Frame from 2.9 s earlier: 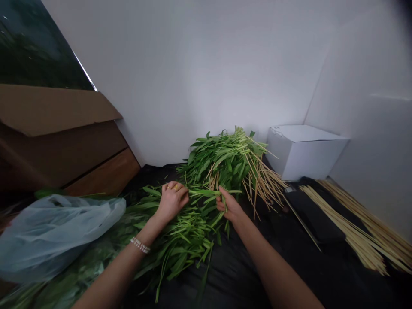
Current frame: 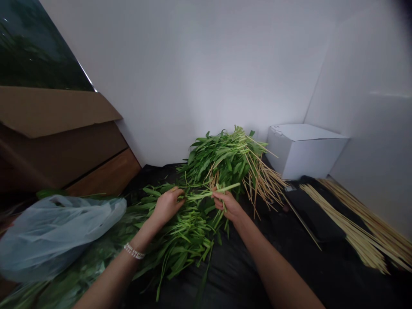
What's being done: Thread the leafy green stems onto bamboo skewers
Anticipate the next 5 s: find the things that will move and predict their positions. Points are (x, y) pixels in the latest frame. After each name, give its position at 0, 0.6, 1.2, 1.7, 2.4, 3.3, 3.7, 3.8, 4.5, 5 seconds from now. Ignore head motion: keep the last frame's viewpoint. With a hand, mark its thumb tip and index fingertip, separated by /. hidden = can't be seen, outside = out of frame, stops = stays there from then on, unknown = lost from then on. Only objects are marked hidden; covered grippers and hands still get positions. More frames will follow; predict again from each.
left hand: (184, 199)/(185, 197) (191, 203)/(195, 202) (188, 203)/(190, 204) (166, 183)/(170, 186) (199, 197)/(199, 196) (188, 198)/(186, 203) (186, 197)/(184, 202) (179, 191)/(178, 197) (187, 188)/(189, 187) (188, 196)/(191, 194)
right hand: (213, 194)/(213, 191) (212, 194)/(212, 192) (209, 194)/(209, 195) (215, 189)/(216, 192) (211, 189)/(213, 194) (219, 186)/(220, 192) (215, 189)/(215, 192) (214, 190)/(215, 191) (215, 190)/(215, 189) (210, 192)/(209, 191)

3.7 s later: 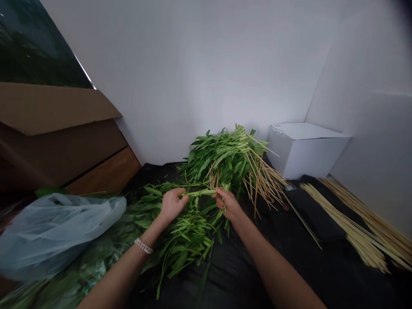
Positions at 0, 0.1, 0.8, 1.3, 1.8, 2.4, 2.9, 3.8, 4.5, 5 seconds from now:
bunch of leafy green stems: (209, 192) (209, 192) (210, 189) (209, 193) (210, 190) (214, 190) (212, 193) (212, 192) (225, 198) (229, 203)
left hand: (186, 195)/(184, 201) (179, 190)/(178, 195) (188, 187)/(189, 186) (189, 195)/(191, 193) (188, 188)/(187, 191) (169, 177)/(171, 179) (195, 196)/(200, 192) (192, 191)/(193, 193) (176, 190)/(177, 191) (181, 193)/(184, 194)
right hand: (215, 188)/(215, 191) (215, 189)/(215, 190) (215, 189)/(216, 188) (210, 191)/(210, 190) (211, 189)/(209, 189) (218, 185)/(217, 192) (213, 186)/(212, 198) (210, 189)/(209, 191) (225, 181)/(227, 189) (225, 184)/(228, 190)

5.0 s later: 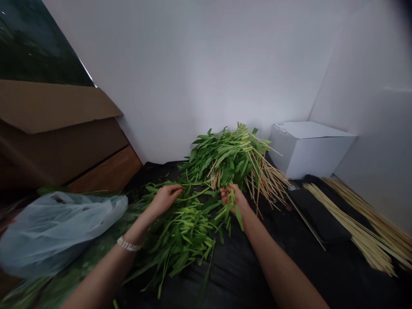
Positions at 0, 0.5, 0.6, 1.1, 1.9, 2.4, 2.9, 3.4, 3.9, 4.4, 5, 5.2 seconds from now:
bunch of leafy green stems: (230, 203) (228, 203) (229, 205) (222, 196) (220, 194) (214, 194) (218, 187) (206, 192) (204, 187) (211, 186) stops
left hand: (182, 192)/(186, 193) (176, 189)/(178, 189) (176, 181)/(177, 180) (198, 199)/(202, 197) (192, 198)/(195, 197) (183, 200)/(186, 200) (152, 177)/(155, 177) (180, 200)/(182, 199) (177, 194)/(181, 195) (157, 175)/(161, 179) (193, 190)/(194, 186) (192, 189)/(194, 184)
right hand: (227, 183)/(230, 190) (218, 187)/(220, 189) (218, 187)/(220, 189) (218, 187)/(218, 189) (220, 190)/(218, 187) (213, 187)/(215, 192) (222, 182)/(221, 183) (208, 189)/(207, 187) (202, 185)/(201, 184) (214, 180)/(213, 182) (212, 179)/(211, 184) (210, 180)/(209, 186)

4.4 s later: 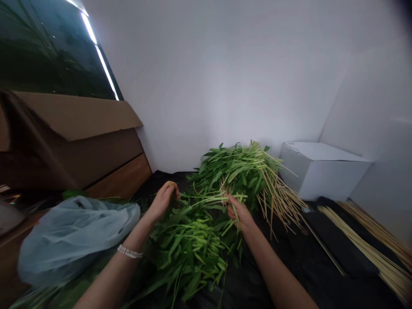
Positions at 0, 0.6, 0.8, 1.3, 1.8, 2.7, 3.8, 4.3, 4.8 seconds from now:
bunch of leafy green stems: (225, 201) (226, 200) (226, 200) (224, 200) (234, 199) (229, 201) (230, 202) (230, 203) (241, 211)
left hand: (176, 185)/(178, 190) (207, 203)/(207, 199) (206, 202)/(207, 197) (202, 198)/(204, 199) (179, 184)/(181, 187) (209, 203)/(211, 203) (217, 203)/(220, 201) (217, 206)/(216, 209) (172, 168)/(176, 168)
right hand: (229, 195)/(227, 196) (228, 194)/(225, 198) (226, 194)/(223, 200) (224, 197)/(221, 197) (234, 193)/(232, 194) (227, 198)/(224, 196) (223, 199)/(221, 200) (220, 202)/(219, 204) (237, 193)/(236, 198)

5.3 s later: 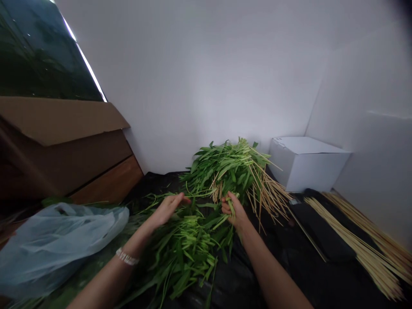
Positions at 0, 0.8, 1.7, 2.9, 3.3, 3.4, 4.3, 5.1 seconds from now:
bunch of leafy green stems: (230, 209) (224, 212) (220, 208) (223, 213) (223, 212) (223, 213) (225, 210) (222, 209)
left hand: (185, 201)/(191, 207) (175, 182)/(173, 183) (195, 202)/(196, 205) (188, 190)/(186, 192) (188, 188)/(187, 191) (186, 183)/(189, 189) (189, 184)/(190, 182) (200, 202)/(201, 203)
right hand: (226, 190)/(227, 198) (219, 196)/(219, 198) (212, 200)/(211, 199) (219, 194)/(220, 202) (218, 195)/(217, 201) (216, 197)/(216, 201) (219, 196)/(219, 199) (215, 199)/(214, 201)

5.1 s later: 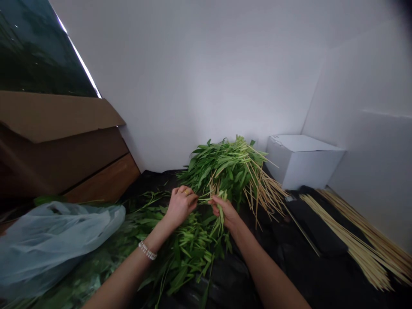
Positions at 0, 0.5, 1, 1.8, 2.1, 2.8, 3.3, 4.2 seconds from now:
left hand: (197, 200)/(198, 200) (168, 186)/(169, 186) (190, 198)/(194, 197) (200, 198)/(207, 194) (187, 186)/(188, 178) (187, 203)/(190, 201) (184, 200)/(185, 200) (190, 201)/(190, 199)
right hand: (212, 196)/(211, 199) (220, 192)/(223, 199) unknown

